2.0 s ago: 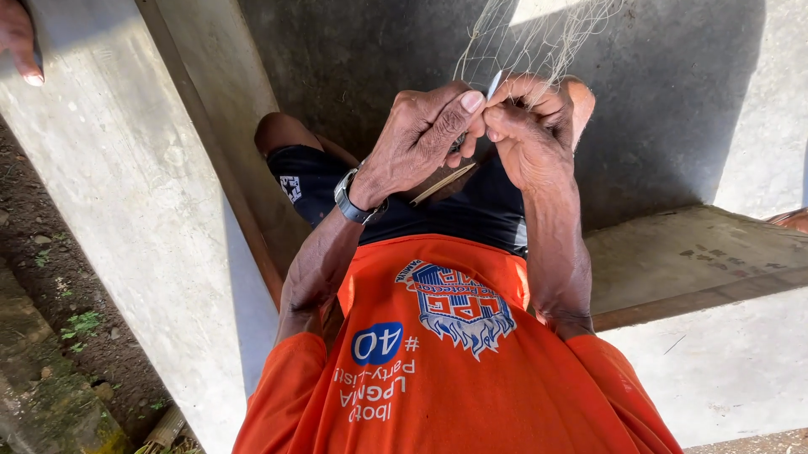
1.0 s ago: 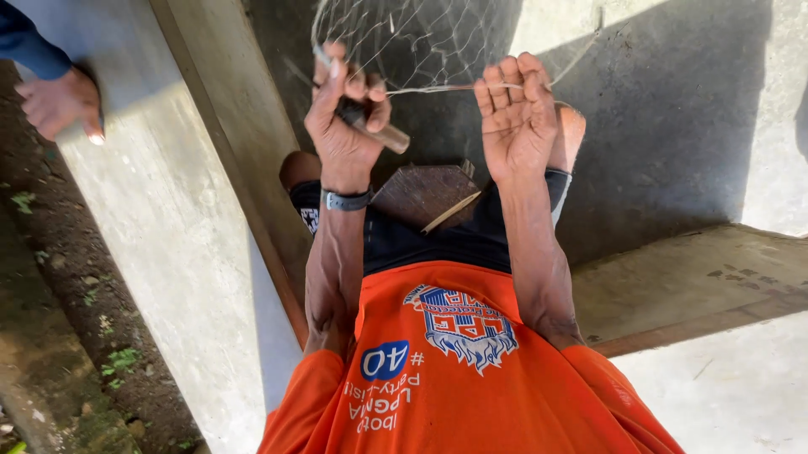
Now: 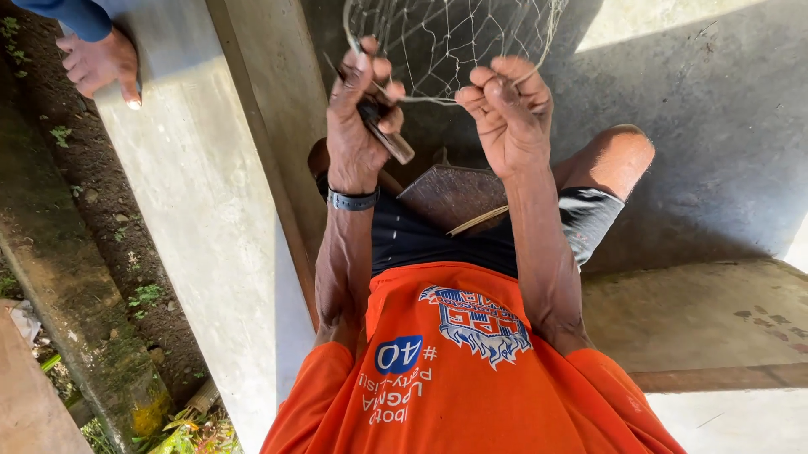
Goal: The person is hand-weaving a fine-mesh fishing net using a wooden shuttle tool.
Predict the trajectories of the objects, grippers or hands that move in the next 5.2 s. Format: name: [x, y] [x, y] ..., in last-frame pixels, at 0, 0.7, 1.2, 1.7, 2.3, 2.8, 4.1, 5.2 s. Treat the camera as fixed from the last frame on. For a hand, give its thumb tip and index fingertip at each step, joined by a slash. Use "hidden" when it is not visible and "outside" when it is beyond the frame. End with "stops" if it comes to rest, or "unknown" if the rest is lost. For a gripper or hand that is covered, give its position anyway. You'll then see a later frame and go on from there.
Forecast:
fine-mesh fishing net: [452, 44] [518, 90] [504, 102] [504, 116] [512, 115] [517, 125] [519, 120] [506, 58]
small wooden-handled knife: [372, 113] [424, 134] [430, 156] [421, 182] [420, 172] [414, 165] [435, 176] [433, 186]
left hand: [367, 66]/[372, 45] [438, 82]/[429, 92] [459, 140]/[456, 121] [458, 160]/[447, 155] [441, 131]/[439, 124] [425, 120]/[426, 119] [468, 156]/[447, 87] [471, 147]/[456, 135]
right hand: [494, 90]/[500, 61] [543, 124]/[540, 114] [566, 113]/[561, 104] [530, 157]/[543, 148] [573, 157]/[571, 153] [561, 162]/[547, 153] [527, 178]/[522, 163] [533, 143]/[535, 122]

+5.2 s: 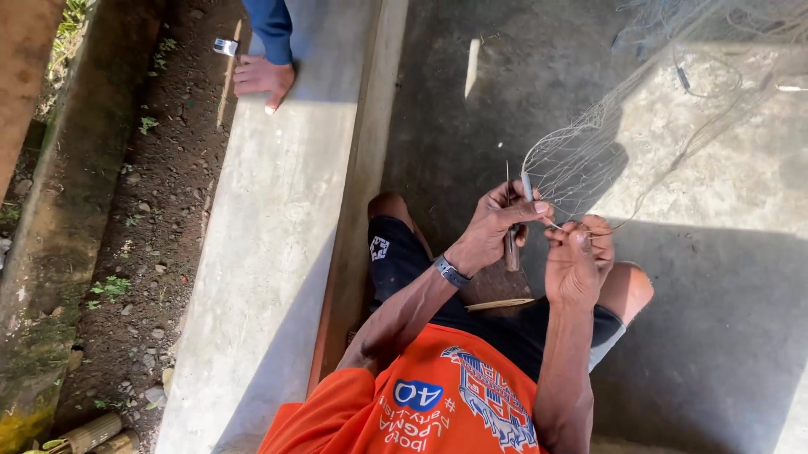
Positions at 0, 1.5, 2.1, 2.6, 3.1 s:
fine-mesh fishing net: [581, 164] [578, 215] [605, 234] hidden hidden
small wooden-handled knife: [510, 227] [514, 238] [491, 244] [494, 275] [485, 279]
wooden netting shuttle: [500, 304] [500, 304] [500, 304] [500, 304] [521, 303]
left hand: [547, 207]/[535, 199] [536, 216]/[532, 211] [494, 214]/[500, 215] [483, 274]/[491, 276] [499, 308]/[516, 299]
right hand: [579, 234]/[584, 221] [595, 260]/[587, 258] [595, 258]/[589, 254] [622, 284]/[628, 304] unknown

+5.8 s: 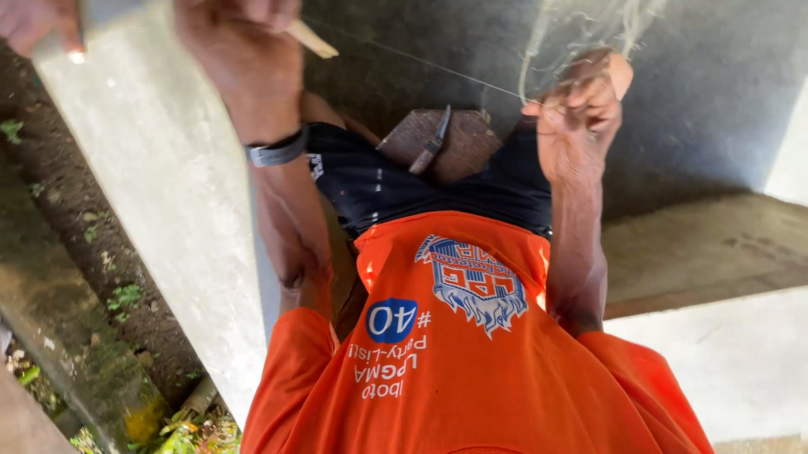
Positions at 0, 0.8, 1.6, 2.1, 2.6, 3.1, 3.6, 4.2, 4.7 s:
fine-mesh fishing net: [581, 38] [557, 58] [558, 81] [559, 89] [554, 87] [558, 74] [563, 61] [562, 74] [569, 76]
wooden netting shuttle: [303, 34] [472, 117] [487, 126] [500, 137] [495, 131] [476, 83] [554, 140] [494, 140] [464, 147]
left hand: outside/[234, 3] [511, 123]/[515, 103] [512, 129]/[515, 123] [505, 133]/[519, 127] [513, 135]/[516, 121] [487, 93]/[509, 98] [578, 236]/[586, 218] [494, 148]/[498, 136] [435, 149]/[423, 118]
right hand: [546, 108]/[568, 102] [523, 118]/[548, 113] [514, 134]/[543, 122] [512, 141]/[532, 125] [514, 135]/[540, 129] [516, 132]/[544, 121] [512, 102]/[543, 104] [519, 123]/[552, 123] [527, 121]/[555, 124]

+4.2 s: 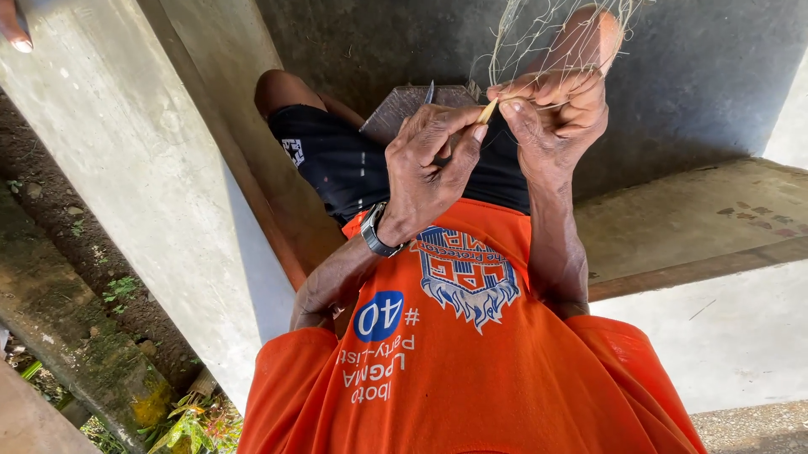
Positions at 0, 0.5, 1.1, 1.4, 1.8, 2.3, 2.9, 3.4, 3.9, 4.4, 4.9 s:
fine-mesh fishing net: [553, 42] [561, 44] [567, 42] [566, 48] [574, 33] [621, 49] [592, 29] [585, 20] [570, 46] [595, 47] [591, 44]
wooden netting shuttle: [477, 122] [433, 137] [327, 171] [330, 204] [483, 261] outside [462, 98] [540, 158] [433, 206] [452, 235] [417, 101]
left hand: [480, 129]/[484, 115] [413, 134]/[397, 101] [386, 145]/[379, 118] [352, 192]/[378, 186] [523, 292]/[524, 282] [589, 52]/[619, 38] [505, 87]/[521, 93] [556, 192]/[555, 172] [446, 188]/[453, 176] [485, 241]/[488, 222] [432, 83]/[465, 68]
right hand: [507, 99]/[543, 97] [515, 97]/[546, 98] [521, 85]/[554, 94] [519, 88]/[546, 94] [523, 80]/[549, 92] [539, 115]/[566, 104] [547, 113]/[576, 107] [520, 118]/[547, 101] [517, 85]/[552, 87] [518, 101]/[558, 88] [578, 81]/[577, 83]

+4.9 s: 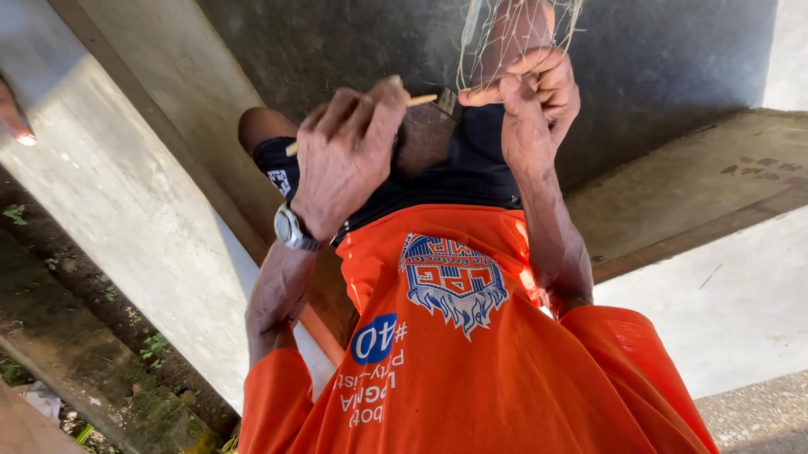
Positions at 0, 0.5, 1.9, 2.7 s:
fine-mesh fishing net: [515, 38] [482, 40] [461, 45] [466, 51]
wooden netting shuttle: [360, 122] [374, 99] [423, 112] [304, 254]
left hand: [371, 103]/[397, 84] [387, 100]/[418, 93] [432, 114]/[420, 90] [340, 258]/[331, 229]
right hand: [511, 74]/[513, 76] [486, 83]/[481, 82] [460, 96]/[459, 90] [458, 78]/[462, 72]

